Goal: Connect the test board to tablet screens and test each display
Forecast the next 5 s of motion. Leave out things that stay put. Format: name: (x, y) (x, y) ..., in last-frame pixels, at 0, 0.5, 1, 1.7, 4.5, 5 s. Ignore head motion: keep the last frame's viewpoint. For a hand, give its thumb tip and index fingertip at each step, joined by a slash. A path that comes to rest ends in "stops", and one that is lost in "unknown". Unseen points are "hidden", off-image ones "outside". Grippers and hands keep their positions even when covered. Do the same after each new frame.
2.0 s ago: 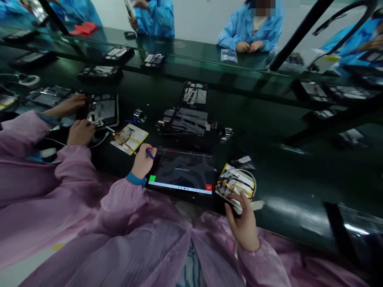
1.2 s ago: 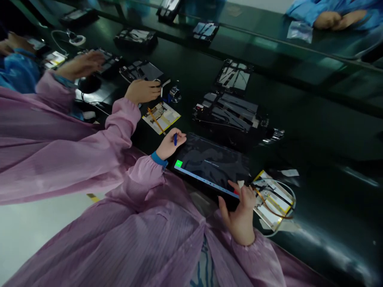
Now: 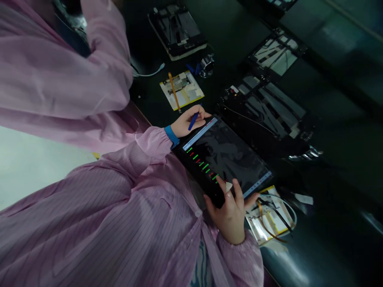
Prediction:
black tablet screen panel: (226, 159) (229, 160) (233, 161) (233, 165) (222, 160) (222, 159)
blue plastic pry tool: (193, 121) (192, 120) (198, 117) (200, 115) (195, 118) (195, 118)
right hand: (207, 192)/(218, 183) (238, 198)/(296, 217) (247, 196)/(306, 207) (252, 202)/(317, 222) unknown

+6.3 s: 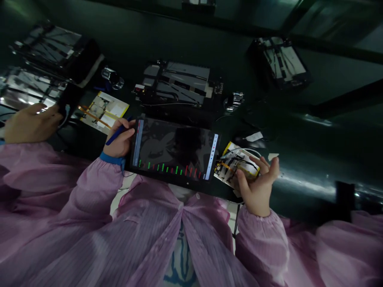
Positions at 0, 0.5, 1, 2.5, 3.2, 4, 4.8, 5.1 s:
blue plastic pry tool: (119, 132) (117, 133) (117, 135) (120, 135) (93, 124) (113, 126) (120, 130) (127, 133)
yellow-edged test board with cables: (237, 167) (235, 166) (235, 166) (245, 169) (258, 178) (248, 171) stops
left hand: (135, 131)/(125, 127) (135, 131)/(125, 127) (136, 131)/(127, 128) (138, 130)/(128, 129) (122, 110)/(110, 114) (133, 116)/(116, 119) (131, 125)/(123, 126) (133, 129)/(129, 129)
right hand: (236, 171)/(272, 156) (235, 169)/(263, 152) (233, 169)/(261, 152) (242, 175)/(271, 161) (254, 187)/(282, 164) (230, 166)/(224, 148) (227, 166)/(225, 147) (249, 183)/(252, 154)

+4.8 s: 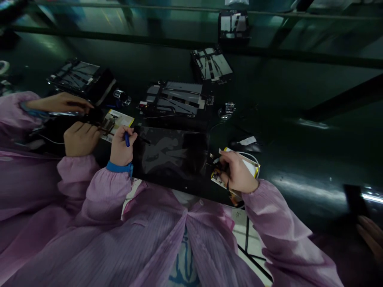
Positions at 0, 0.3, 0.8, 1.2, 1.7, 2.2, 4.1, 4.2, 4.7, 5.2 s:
black tablet screen panel: (172, 155) (172, 157) (170, 156) (170, 156) (170, 156) (170, 156) (178, 154) (181, 153) (175, 160) (172, 162)
blue plastic pry tool: (127, 140) (133, 142) (202, 174) (219, 185) (223, 189) (216, 184) (99, 184) (106, 180) (137, 160) (133, 165)
left hand: (136, 135)/(129, 136) (138, 139)/(134, 139) (210, 177)/(203, 177) (229, 192)/(222, 191) (222, 188)/(228, 192) (213, 182)/(219, 186) (121, 168)/(109, 176) (127, 173)/(115, 184) (144, 157)/(135, 156) (143, 162)/(133, 161)
right hand: (223, 170)/(218, 152) (240, 184)/(242, 156) (242, 189)/(261, 160) (240, 195)/(258, 163) (232, 193)/(243, 165) (231, 191)/(250, 166) (217, 176)/(257, 152) (209, 175)/(256, 158) (202, 186)/(242, 172) (203, 177)/(241, 162)

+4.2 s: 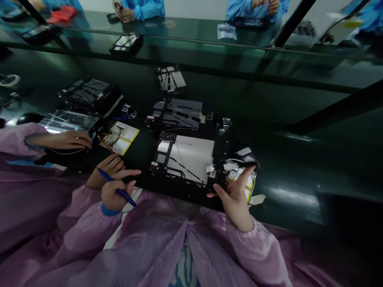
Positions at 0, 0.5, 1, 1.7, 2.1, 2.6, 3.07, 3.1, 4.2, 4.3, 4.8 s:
black tablet screen panel: (187, 162) (180, 169) (177, 171) stops
blue plastic pry tool: (117, 187) (143, 169) (139, 174) (130, 169) (182, 183) (174, 186) (175, 192) (172, 196) (168, 192) (164, 191) (162, 171)
left hand: (136, 181)/(124, 192) (150, 166)/(141, 165) (148, 171)/(138, 170) (143, 166)/(134, 171) (186, 181)/(188, 182) (184, 185)/(192, 196) (192, 194)/(197, 194) (191, 196)/(198, 196) (175, 198)/(179, 181) (173, 193)/(179, 180) (176, 171)/(180, 174)
right hand: (213, 183)/(253, 167) (206, 194)/(242, 180) (207, 185)/(241, 171) (198, 182)/(214, 159) (215, 174)/(217, 176) (203, 176)/(203, 176) (203, 179)/(203, 178) (202, 179)/(202, 178) (216, 145)/(224, 129) (202, 166)/(204, 154) (184, 180)/(187, 183)

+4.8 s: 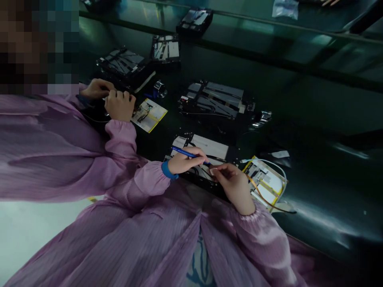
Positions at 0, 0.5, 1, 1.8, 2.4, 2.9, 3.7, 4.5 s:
blue plastic pry tool: (189, 155) (197, 157) (198, 158) (199, 160) (199, 160) (200, 159) (200, 160) (191, 162)
left hand: (204, 157)/(206, 162) (207, 162)/(200, 166) (207, 166)/(202, 167) (207, 168)/(204, 168) (209, 167)/(204, 168) (209, 169)/(205, 168) (210, 169)/(207, 169) (214, 161)/(217, 167)

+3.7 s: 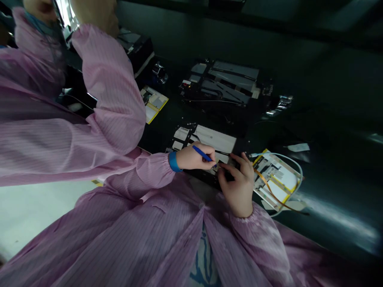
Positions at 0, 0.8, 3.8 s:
blue plastic pry tool: (203, 154) (192, 158) (162, 140)
left hand: (214, 164)/(211, 164) (218, 158)/(222, 164) (173, 130)/(167, 128)
right hand: (222, 167)/(219, 165) (221, 166)/(218, 167) (313, 188)/outside

